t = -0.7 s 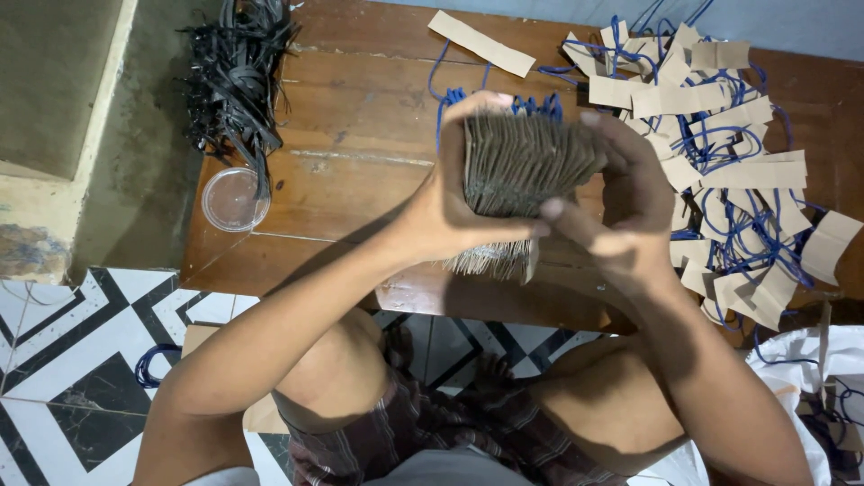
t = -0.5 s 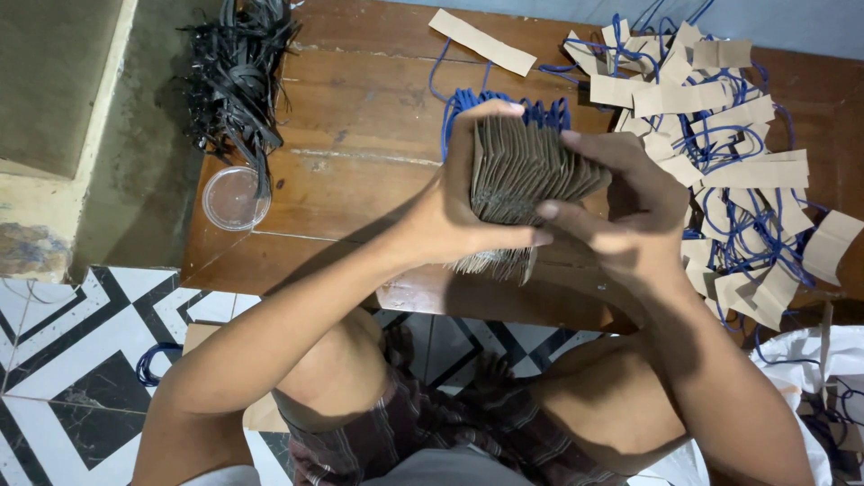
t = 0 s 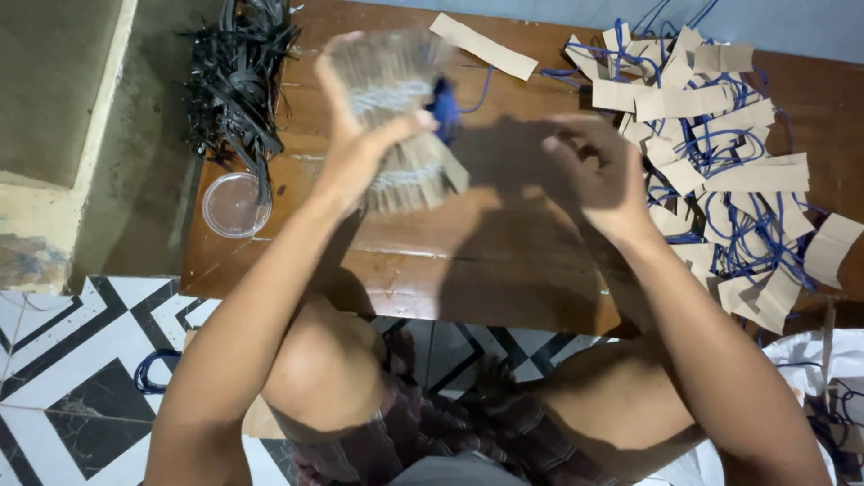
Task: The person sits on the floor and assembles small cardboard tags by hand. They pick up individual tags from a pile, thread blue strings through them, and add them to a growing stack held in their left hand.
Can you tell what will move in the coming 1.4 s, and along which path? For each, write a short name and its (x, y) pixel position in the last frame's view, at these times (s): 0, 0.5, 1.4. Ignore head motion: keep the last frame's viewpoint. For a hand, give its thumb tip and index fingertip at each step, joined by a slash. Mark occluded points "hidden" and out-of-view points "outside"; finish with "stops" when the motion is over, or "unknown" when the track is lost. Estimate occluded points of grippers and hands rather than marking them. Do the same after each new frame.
stack of cardboard tags with blue strings: (394, 124) (337, 120) (362, 145)
cardboard tag with blue string: (483, 46) (483, 46) (501, 154)
left hand: (425, 122)/(339, 48) (356, 115)/(271, 73) (383, 132)/(293, 98)
right hand: (549, 142)/(546, 120) (462, 128)/(461, 95) (601, 94)/(587, 75)

